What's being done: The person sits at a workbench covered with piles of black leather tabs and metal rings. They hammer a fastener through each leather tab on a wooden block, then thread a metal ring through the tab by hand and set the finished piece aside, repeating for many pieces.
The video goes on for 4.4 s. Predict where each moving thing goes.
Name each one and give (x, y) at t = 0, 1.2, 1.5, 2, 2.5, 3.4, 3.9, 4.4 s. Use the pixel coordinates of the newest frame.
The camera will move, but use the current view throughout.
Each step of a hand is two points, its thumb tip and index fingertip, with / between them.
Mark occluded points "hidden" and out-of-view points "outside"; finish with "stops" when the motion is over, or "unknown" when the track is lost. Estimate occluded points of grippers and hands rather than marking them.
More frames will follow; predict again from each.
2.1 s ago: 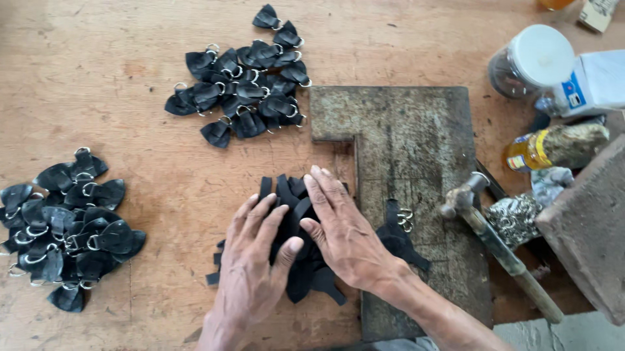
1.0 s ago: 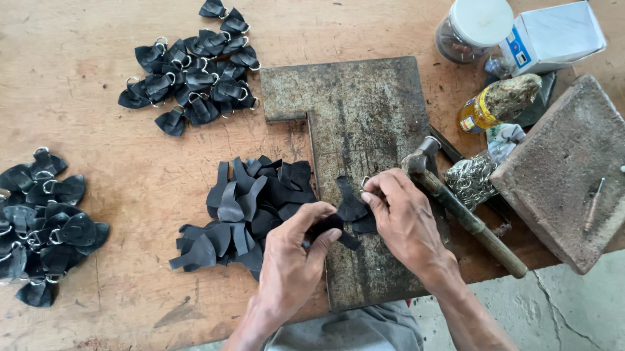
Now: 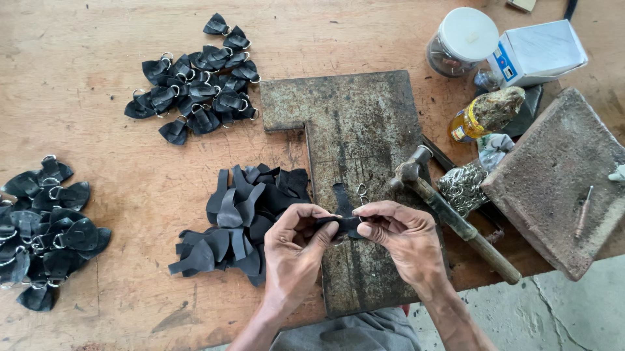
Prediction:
black leather tab: (340, 225) (341, 235) (340, 240) (344, 237) (348, 234) (351, 230) (339, 221) (345, 228)
silver metal D-ring: (360, 220) (354, 234) (352, 238) (358, 236) (349, 237) (351, 230) (353, 221) (356, 226)
left hand: (335, 225)/(329, 216) (339, 235)/(338, 222) (346, 240)/(343, 231) (351, 240)/(345, 231) (342, 239)/(338, 220) (343, 232)/(338, 226) (355, 231)/(341, 220) (345, 232)/(340, 220)
right hand: (362, 232)/(363, 210) (369, 242)/(363, 226) (362, 247)/(360, 231) (366, 245)/(360, 229) (378, 231)/(367, 216) (368, 229)/(355, 228) (357, 224)/(356, 226) (358, 236)/(350, 216)

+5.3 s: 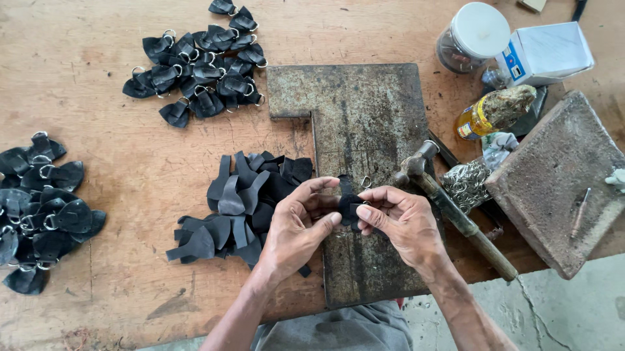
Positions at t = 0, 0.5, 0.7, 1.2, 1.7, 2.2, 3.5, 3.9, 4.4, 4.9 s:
black leather tab: (350, 207) (357, 202) (357, 201) (357, 203) (354, 208) (349, 216) (341, 233) (343, 217) (344, 215) (351, 205)
silver metal D-ring: (363, 204) hidden hidden hidden hidden hidden hidden (358, 217) (359, 212) (363, 201)
left hand: (337, 215)/(337, 181) (311, 189)/(317, 175) (311, 188)/(317, 176) (314, 191)/(324, 181) (349, 215)/(346, 211) (348, 220)/(343, 211) (341, 234)/(334, 233) (340, 218)/(340, 214) (342, 218)/(345, 212) (347, 212)/(351, 202)
right hand: (364, 211)/(359, 198) (370, 201)/(369, 189) (372, 199)/(371, 188) (372, 203)/(369, 191) (361, 216)/(360, 207) (353, 224)/(358, 216) (353, 236)/(350, 228) (364, 230)/(354, 205) (393, 193)/(373, 190) (397, 200)/(392, 208)

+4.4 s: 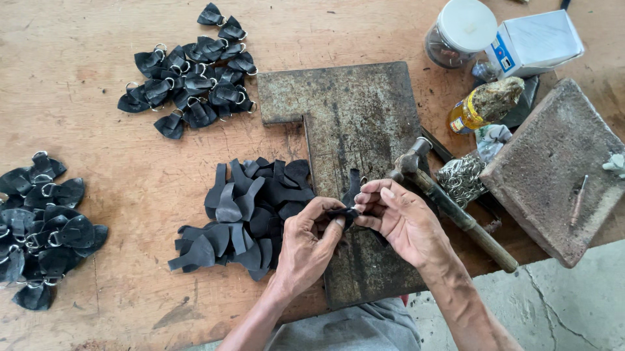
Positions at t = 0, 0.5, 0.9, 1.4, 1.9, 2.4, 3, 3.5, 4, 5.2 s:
black leather tab: (342, 215) (348, 205) (351, 217) (342, 217) (332, 217) (222, 119) stops
silver metal D-ring: (356, 212) (360, 201) (363, 214) (322, 185) (280, 155) (235, 124) stops
black leather tab: (353, 189) (353, 189) (353, 189) (353, 189) (353, 189) (353, 189) (353, 189) (333, 198) (316, 208) (337, 221)
silver metal D-ring: (365, 193) (365, 193) (365, 193) (365, 193) (365, 193) (365, 193) (365, 193) (360, 197) (347, 236) (363, 218)
left hand: (340, 219)/(343, 213) (344, 213)/(348, 202) (349, 223)/(351, 208) (352, 264)/(350, 255) (317, 225)/(312, 206) (249, 192)/(239, 185) (361, 219)/(342, 203) (341, 222)/(324, 192) (333, 208)/(321, 203) (336, 234)/(344, 215)
right hand: (389, 191)/(369, 189) (393, 198)/(389, 206) (361, 223)/(359, 206) (364, 247)/(362, 242) (343, 220)/(341, 210) (291, 137)/(282, 124) (369, 199)/(373, 181) (354, 197)/(358, 187) (353, 240)/(361, 236) (368, 221)/(360, 202)

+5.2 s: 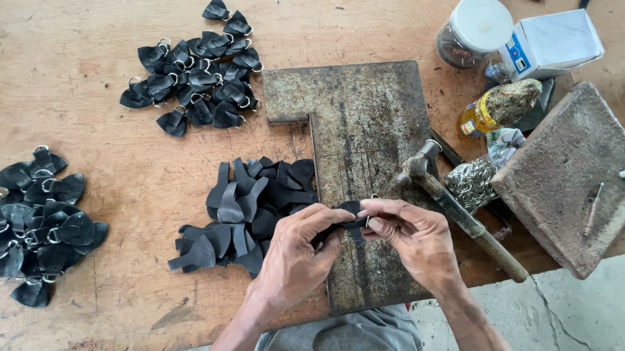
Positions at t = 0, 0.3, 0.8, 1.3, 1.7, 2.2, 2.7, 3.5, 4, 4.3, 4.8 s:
black leather tab: (342, 225) (337, 226) (339, 224) (339, 227) (338, 226) (341, 229) (342, 227) (352, 230) (399, 210) (367, 228) (358, 230)
silver metal D-ring: (368, 221) (364, 219) (368, 224) (365, 225) (362, 221) (368, 227) (365, 225) (365, 228) (406, 211) (374, 226) (366, 228)
left hand: (340, 237)/(349, 218) (349, 230)/(352, 215) (345, 225)/(345, 212) (344, 230)/(344, 217) (347, 231)/(348, 221) (354, 233)/(354, 223) (358, 226)/(356, 218) (366, 241)/(367, 216) (343, 235)/(335, 204) (374, 241)/(383, 213) (365, 241)/(365, 218)
right hand: (373, 223)/(366, 204) (364, 231)/(361, 207) (373, 231)/(361, 209) (373, 231)/(368, 208) (364, 235)/(367, 213) (373, 236)/(369, 218) (370, 237)/(368, 218) (373, 229)/(371, 230) (430, 209)/(421, 213) (399, 219)/(390, 221) (385, 224)/(385, 214)

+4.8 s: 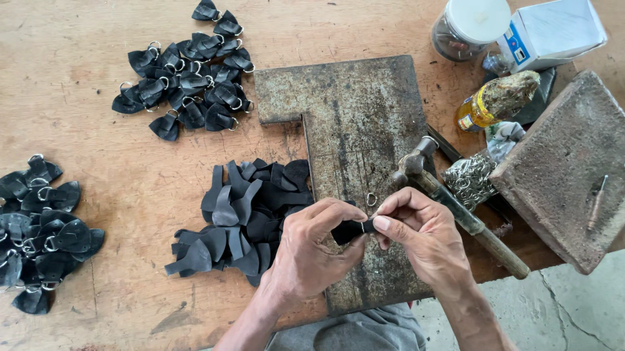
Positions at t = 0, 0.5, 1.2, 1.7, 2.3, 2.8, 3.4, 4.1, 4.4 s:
black leather tab: (353, 230) (345, 213) (351, 215) stops
silver metal D-ring: (363, 227) (354, 209) (362, 216) (365, 215) (364, 215) (369, 211) hidden hidden hidden
left hand: (363, 240)/(361, 217) (355, 225)/(345, 195) (350, 239)/(349, 218) (338, 216)/(333, 215) (352, 229)/(342, 223) (348, 234)/(346, 205) (332, 219)/(323, 194) (292, 194)/(290, 183) (295, 192)/(294, 185)
right hand: (383, 222)/(383, 212) (393, 220)/(380, 208) (364, 230)/(366, 215) (374, 214)/(367, 214) (370, 225)/(361, 210) (367, 221)/(360, 206) (369, 216)/(363, 200) (371, 211)/(366, 197) (371, 210)/(365, 198)

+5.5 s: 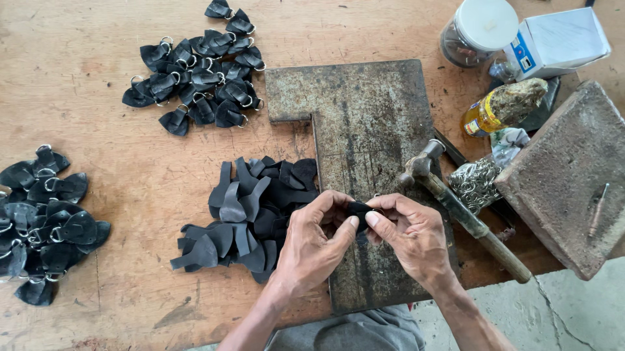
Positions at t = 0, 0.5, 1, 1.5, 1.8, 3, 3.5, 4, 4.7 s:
black leather tab: (357, 212) (353, 215) (350, 231) (340, 223) (344, 217) (251, 124) stops
silver metal D-ring: hidden hidden hidden (355, 225) (358, 212) hidden (255, 109) stops
silver metal D-ring: (376, 198) (376, 198) (376, 198) (376, 198) hidden hidden (381, 205) (384, 220) (363, 219)
left hand: (354, 219)/(355, 211) (348, 219)/(344, 208) (346, 234)/(347, 233) (346, 228)/(341, 223) (343, 223)/(345, 210) (302, 208)/(308, 197) (324, 210)/(325, 189) (352, 216)/(359, 201) (350, 222)/(350, 205)
right hand: (372, 218)/(367, 209) (364, 228)/(357, 211) (358, 229)/(354, 224) (360, 228)/(366, 228) (360, 231)/(356, 212) (367, 227)/(362, 207) (381, 212)/(380, 195) (391, 222)/(387, 212) (365, 232)/(366, 210)

